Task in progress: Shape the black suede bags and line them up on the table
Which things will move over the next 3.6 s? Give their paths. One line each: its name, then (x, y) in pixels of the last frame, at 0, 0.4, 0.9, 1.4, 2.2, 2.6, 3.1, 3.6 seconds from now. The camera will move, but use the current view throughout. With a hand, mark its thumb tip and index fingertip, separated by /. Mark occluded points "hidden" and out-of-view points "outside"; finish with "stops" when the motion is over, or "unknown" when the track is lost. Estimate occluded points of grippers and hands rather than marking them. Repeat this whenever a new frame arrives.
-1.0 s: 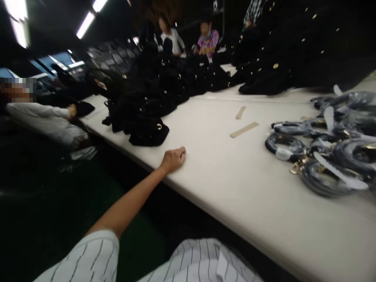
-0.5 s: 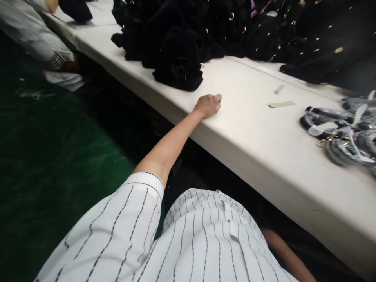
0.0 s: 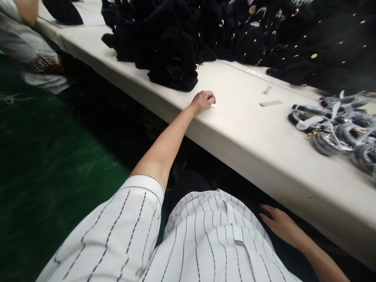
left hand: (211, 101)/(214, 104) (214, 100)/(214, 103) (214, 99)/(211, 103) (211, 100)/(211, 103) (218, 97)/(215, 102) (199, 111)/(204, 113) (204, 108)/(203, 112) (223, 93)/(222, 97)
right hand: (262, 212)/(257, 206) (295, 217)/(270, 199) (352, 177)/(324, 171) (342, 175)/(317, 169) (334, 179)/(326, 171) (319, 178)/(320, 169) (327, 173)/(318, 167) unknown

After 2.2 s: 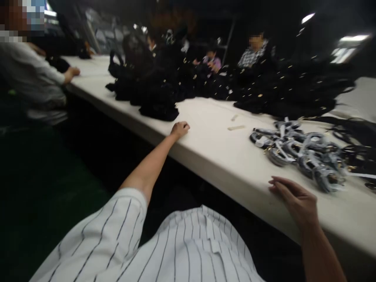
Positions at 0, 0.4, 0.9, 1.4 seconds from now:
left hand: (192, 126)/(190, 130) (178, 137)/(182, 138) (181, 135)/(181, 138) (195, 124)/(195, 126)
right hand: (276, 185)/(275, 179) (266, 185)/(267, 178) (270, 181)/(269, 177) unknown

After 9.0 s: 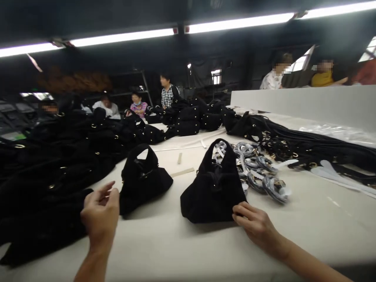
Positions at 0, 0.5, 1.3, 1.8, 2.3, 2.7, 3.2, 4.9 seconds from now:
black suede bag: (144, 183) (144, 183) (144, 183) (145, 174) (192, 146) (196, 142) stops
black suede bag: (213, 192) (217, 192) (209, 211) (195, 204) (183, 197) (188, 187) hidden hidden
left hand: (119, 186)/(115, 181) (214, 176)/(208, 166) (188, 228)/(193, 219) unknown
right hand: (240, 212)/(235, 220) (243, 219)/(237, 230) (177, 179)/(172, 152) (151, 169)/(151, 159) (197, 144)/(200, 137) (211, 161)/(204, 166) (215, 179)/(212, 173) unknown

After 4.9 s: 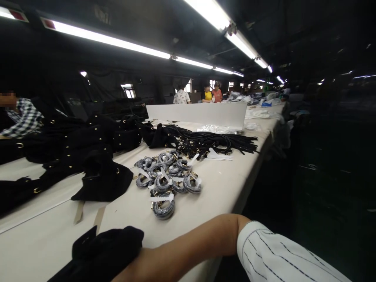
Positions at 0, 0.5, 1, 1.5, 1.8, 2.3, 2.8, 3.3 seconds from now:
black suede bag: hidden hidden outside outside outside outside (76, 273) (94, 199)

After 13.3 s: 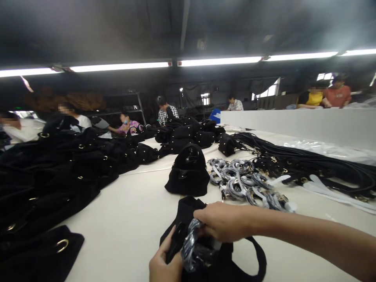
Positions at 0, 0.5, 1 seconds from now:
black suede bag: (206, 247) (197, 249) (204, 255)
coiled strap in plastic wrap: (199, 247) (191, 245) hidden
left hand: (183, 245)/(178, 227) (177, 238)/(175, 220) (193, 239)/(183, 220)
right hand: (204, 231)/(205, 230) (202, 242)/(199, 245) (188, 237)/(189, 233)

